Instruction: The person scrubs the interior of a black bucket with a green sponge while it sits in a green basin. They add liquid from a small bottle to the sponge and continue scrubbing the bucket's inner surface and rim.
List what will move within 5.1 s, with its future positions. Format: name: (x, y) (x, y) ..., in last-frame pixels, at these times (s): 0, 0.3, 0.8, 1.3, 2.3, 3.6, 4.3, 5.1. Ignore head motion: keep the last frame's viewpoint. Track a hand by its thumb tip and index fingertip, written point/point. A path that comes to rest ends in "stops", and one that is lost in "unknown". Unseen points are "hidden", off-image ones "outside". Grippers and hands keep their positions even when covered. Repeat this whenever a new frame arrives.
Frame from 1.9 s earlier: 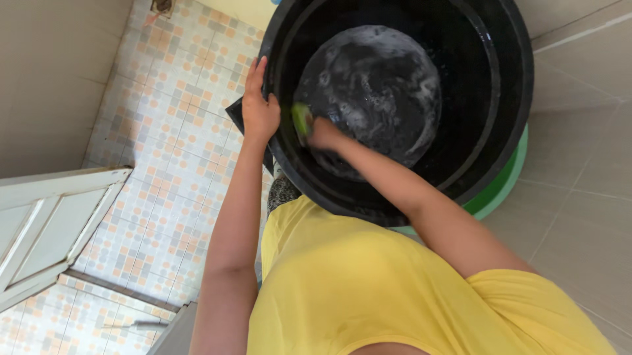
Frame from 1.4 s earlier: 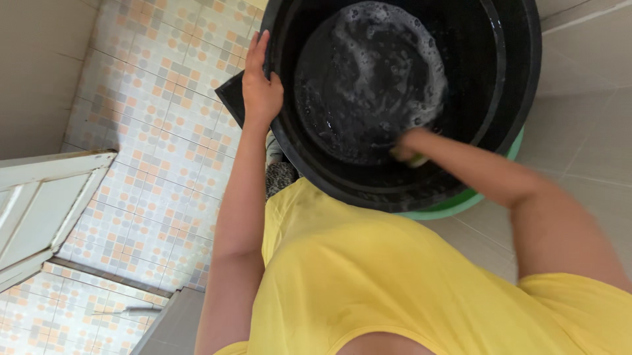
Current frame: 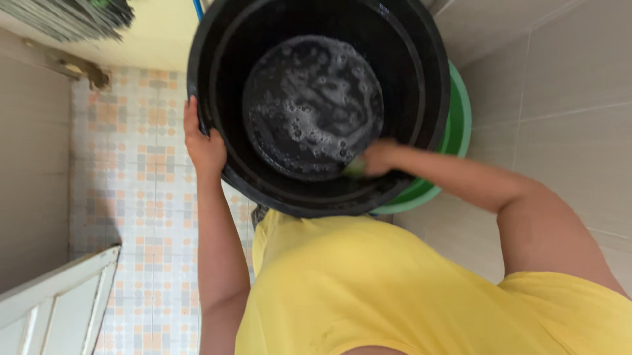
large black bucket: (318, 91) (323, 93) (326, 97) (325, 95) (322, 98) (331, 106) (335, 105) (331, 95)
green scrubbing sponge brush: (358, 166) (387, 102) (387, 169) (395, 168) (336, 195) (209, 110) (198, 116) outside
left hand: (209, 132)/(192, 96) (211, 132)/(193, 98) (210, 131)/(192, 99) (211, 132)/(193, 98) (222, 132)/(190, 105) (216, 115)/(227, 117) (221, 121)/(228, 126) (220, 133)/(225, 138)
right hand: (361, 168)/(355, 157) (391, 102)/(384, 89) (399, 168)/(380, 164) (421, 155)/(414, 149) (338, 205)/(352, 193) (230, 125)/(232, 97) (226, 130)/(226, 98) outside

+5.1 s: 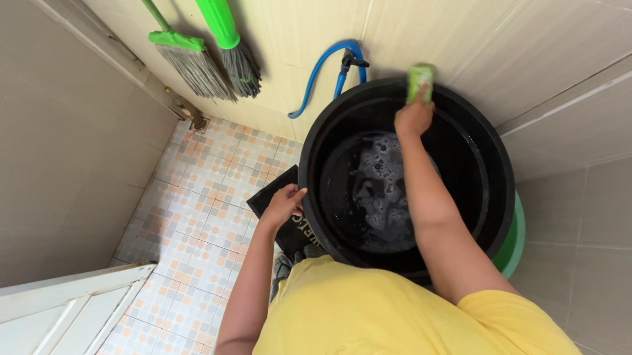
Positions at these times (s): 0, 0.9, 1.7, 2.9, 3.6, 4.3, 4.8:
green scrubbing sponge brush: (421, 85) (372, 199) (405, 167) (423, 196) (349, 187) stops
left hand: (306, 189)/(307, 193) (304, 191)/(299, 190) (302, 191)/(298, 191) (311, 156)/(305, 129) (337, 184)/(347, 150) outside unknown
right hand: (404, 103)/(422, 86) (382, 211)/(379, 208) (397, 179)/(399, 174) (413, 208)/(427, 200) (404, 241)/(434, 234) outside unknown

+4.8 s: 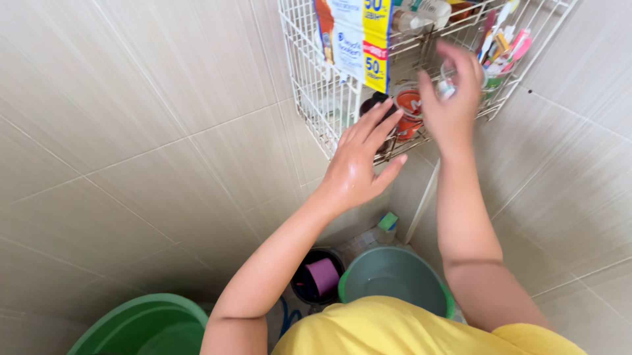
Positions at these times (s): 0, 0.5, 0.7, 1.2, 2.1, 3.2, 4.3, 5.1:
small clear spray bottle: (447, 84) (453, 74) (358, 169) (190, 314) outside outside outside outside
small clear bottle cap: hidden hidden (362, 136) (124, 315) outside outside outside outside
left hand: (401, 161)/(398, 112) (375, 160)/(367, 134) (328, 174)/(313, 148) (115, 306)/(125, 297) outside outside outside outside
right hand: (420, 76)/(439, 46) (495, 64)/(492, 38) (407, 119)/(350, 131) (170, 321)/(169, 320) outside outside outside outside

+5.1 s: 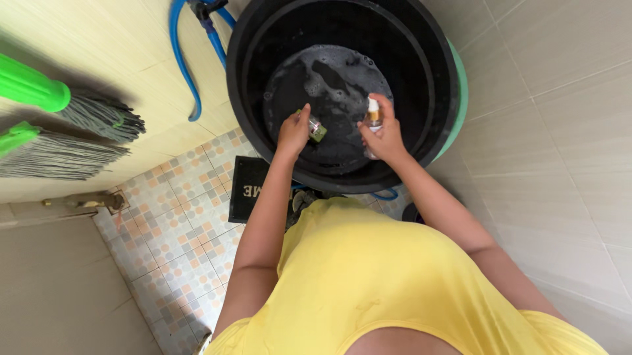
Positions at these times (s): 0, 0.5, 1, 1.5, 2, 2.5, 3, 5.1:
large black bucket: (343, 87) (343, 87) (343, 87) (343, 87) (343, 87) (343, 87) (316, 93) (436, 130)
small clear spray bottle: (372, 126) (394, 101) (398, 103) (389, 110) (336, 125) (350, 129) (452, 181) hidden
small clear bottle cap: (313, 125) (308, 121) (306, 122) (307, 118) (314, 116) (336, 102) (476, 159) hidden
left hand: (306, 105)/(309, 121) (301, 102)/(305, 124) (302, 104)/(305, 123) (299, 102)/(305, 120) (313, 102)/(316, 106) (333, 121)/(310, 94) (407, 177)/(391, 150) (457, 112)/(439, 92)
right hand: (361, 126)/(372, 97) (381, 97)/(392, 66) (384, 98)/(396, 67) (375, 104)/(385, 75) (330, 143)/(337, 92) (346, 100)/(337, 107) (466, 172)/(463, 157) outside

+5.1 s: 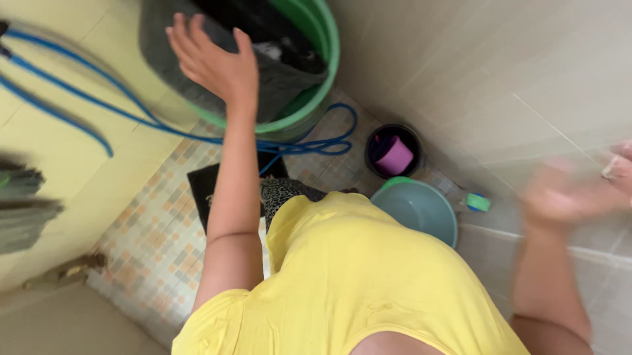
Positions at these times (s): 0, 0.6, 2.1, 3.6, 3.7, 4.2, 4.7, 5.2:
large black bucket: (232, 54) (225, 39) (190, 45) (167, 49) (167, 47) (175, 47) (170, 47) (176, 45)
green scrubbing sponge brush: hidden hidden (199, 41) (191, 73) (196, 112) (207, 135) (271, 46) (276, 110)
left hand: (246, 29)/(206, 16) (225, 40)/(187, 62) (168, 157)/(157, 162) (168, 149)/(151, 155) (165, 150)/(148, 155) (169, 156)/(152, 159) (166, 154)/(149, 157) (165, 150)/(148, 153)
right hand: (518, 135)/(554, 127) (303, 74)/(294, 87) (215, 52)/(194, 33) (194, 88)/(190, 73) (207, 113)/(201, 106) (217, 116)/(201, 130) (281, 65)/(275, 60) (275, 96)/(266, 104)

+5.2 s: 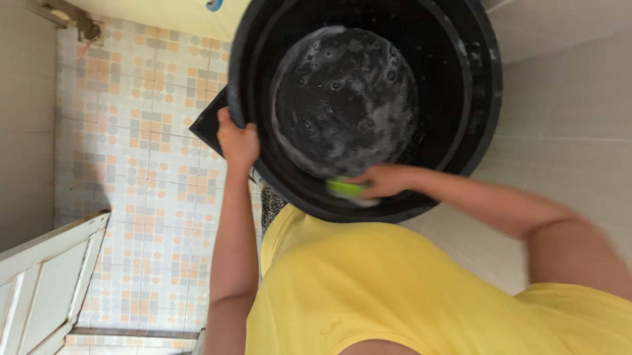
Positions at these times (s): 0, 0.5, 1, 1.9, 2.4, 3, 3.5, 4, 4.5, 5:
large black bucket: (364, 91) (360, 96) (363, 95) (361, 97) (359, 96) (356, 94) (376, 95) (378, 95) (379, 100) (377, 95)
green scrubbing sponge brush: (350, 189) (383, 181) (448, 123) (429, 173) (459, 173) (378, 206) (317, 187) (287, 167) (250, 101) (247, 53)
left hand: (248, 122)/(234, 105) (247, 127)/(234, 114) (254, 129)/(240, 113) (256, 127)/(241, 109) (254, 129)/(236, 107) (253, 129)/(234, 107) (241, 108)/(237, 106) (231, 112)/(231, 106) (243, 106)/(236, 108) (250, 125)/(237, 112)
right hand: (362, 188)/(350, 175) (415, 182)/(408, 175) (457, 131)/(453, 119) (435, 190)/(438, 176) (464, 200)/(445, 178) (411, 219)/(392, 205) (337, 193)/(317, 169) (298, 180)/(286, 148) (256, 105)/(254, 62) (265, 50)/(271, 32)

